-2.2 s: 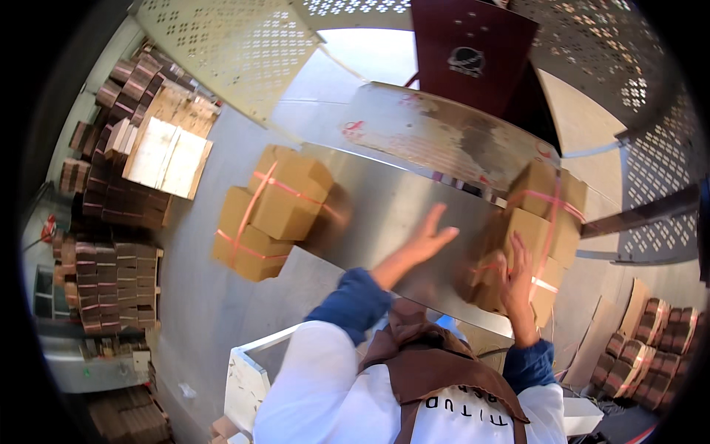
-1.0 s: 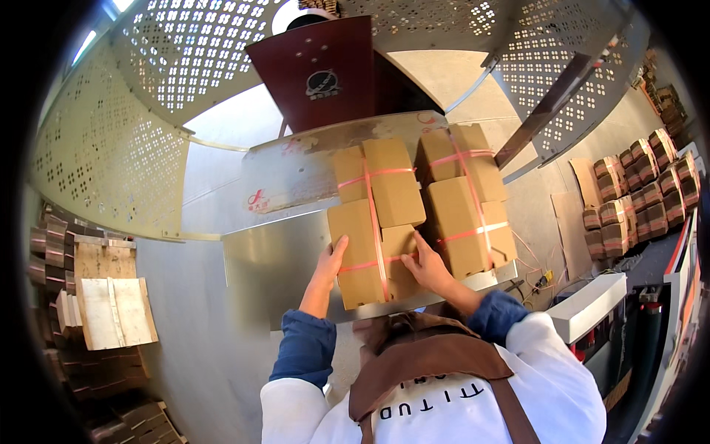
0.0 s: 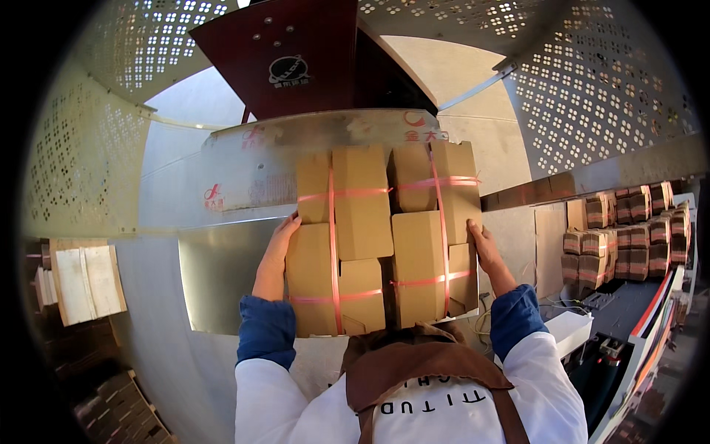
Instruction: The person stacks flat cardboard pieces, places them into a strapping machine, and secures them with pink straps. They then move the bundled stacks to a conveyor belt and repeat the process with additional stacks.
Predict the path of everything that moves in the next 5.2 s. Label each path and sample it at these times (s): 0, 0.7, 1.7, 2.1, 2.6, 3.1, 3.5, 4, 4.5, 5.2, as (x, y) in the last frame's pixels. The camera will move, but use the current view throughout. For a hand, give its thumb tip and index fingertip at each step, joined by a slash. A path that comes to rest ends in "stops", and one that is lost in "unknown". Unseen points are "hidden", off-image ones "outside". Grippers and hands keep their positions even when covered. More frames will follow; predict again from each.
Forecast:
pink-strapped cardboard bundle: (338, 239) (339, 238) (342, 231) (350, 224) (350, 225) (321, 297) (363, 336) (401, 272) (439, 232) (434, 228)
pink-strapped cardboard bundle: (435, 231) (436, 224) (430, 225) (430, 224) (431, 226) (379, 218) (282, 283) (299, 262) (334, 239) (340, 237)
left hand: (300, 219)/(307, 210) (302, 215)/(307, 207) (298, 217)/(303, 211) (300, 213)/(308, 209) (299, 213)/(306, 208) (273, 307)/(284, 295) (322, 374)/(320, 354) (263, 295)/(256, 281) (295, 255)/(285, 250) (307, 207)/(307, 207)
right hand: (471, 223)/(465, 223) (471, 216)/(470, 216) (463, 218)/(465, 216) (459, 223)/(463, 220) (466, 222)/(462, 225) (398, 183)/(404, 183) (367, 260)/(379, 225) (431, 252)/(435, 243) (465, 220)/(460, 220) (473, 226)/(471, 236)

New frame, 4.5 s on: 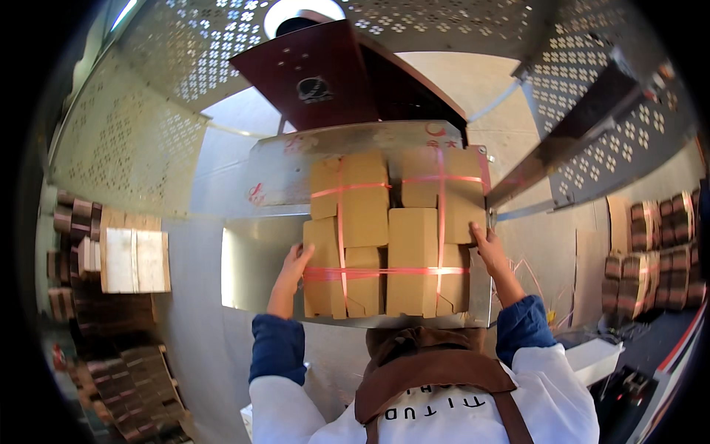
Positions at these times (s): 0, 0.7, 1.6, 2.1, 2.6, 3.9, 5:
pink-strapped cardboard bundle: (437, 231) (442, 229) (441, 234) (443, 237) (439, 235) (411, 253) (597, 379)
pink-strapped cardboard bundle: (346, 235) (356, 235) (353, 234) (355, 235) (352, 231) (336, 230) (588, 276)
left hand: (312, 246)/(308, 244) (326, 206)/(330, 208) (325, 206)/(326, 210) unknown
right hand: (474, 224)/(474, 226) (484, 231)/(485, 243) (479, 234)/(486, 242) (479, 234)/(486, 242) (476, 232)/(481, 240) (454, 258)/(446, 265) (558, 415)/(552, 407)

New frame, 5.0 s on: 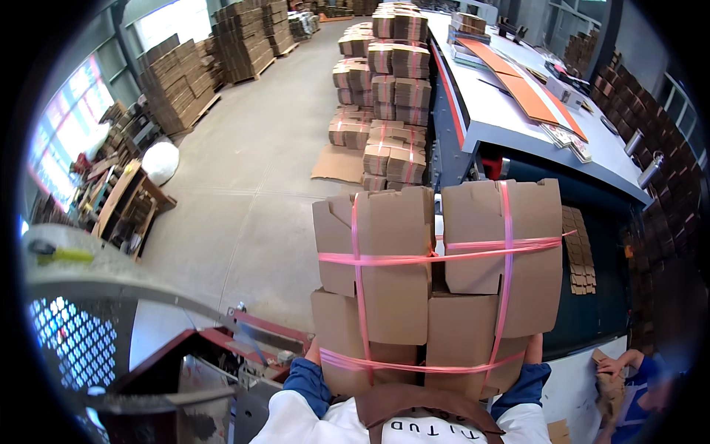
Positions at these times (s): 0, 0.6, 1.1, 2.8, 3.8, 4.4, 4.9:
pink-strapped cardboard bundle: (495, 283) (364, 192) (359, 169) (401, 149) hidden hidden hidden
pink-strapped cardboard bundle: (369, 289) (276, 182) (305, 138) (403, 126) hidden hidden hidden
left hand: (323, 316)/(340, 318) (271, 193)/(282, 207) (297, 133)/(301, 147) (374, 113)/(366, 116) (399, 42)/(406, 43) unknown
right hand: (519, 322)/(509, 325) (415, 231)/(408, 235) (388, 200)/(381, 203) (424, 159)/(427, 173) (338, 266)/(335, 267) (396, 329)/(391, 329) (445, 438)/(445, 439)

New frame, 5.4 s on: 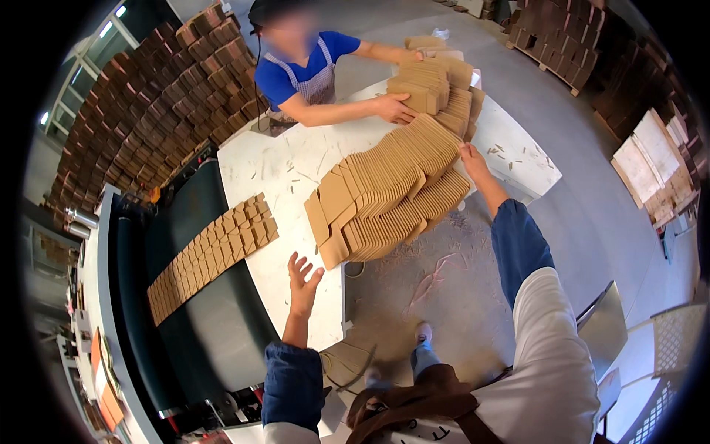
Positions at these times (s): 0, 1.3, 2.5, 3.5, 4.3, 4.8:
stack of flat cardboard pieces: (388, 191) (348, 208) (345, 227) (367, 212) (348, 202) (347, 261)
white lidded cup: (476, 79) (476, 79) (465, 93) (452, 77) hidden hidden
left hand: (320, 271)/(295, 255) (339, 257)/(325, 242) (326, 201)/(302, 196) (328, 214)/(301, 204) (347, 253)/(304, 216) (384, 295)/(307, 322)
right hand: (457, 145)/(463, 144) (384, 180)/(380, 169) (468, 105)/(472, 107) (463, 105)/(464, 99) (397, 180)/(391, 174) (346, 207)/(346, 214)

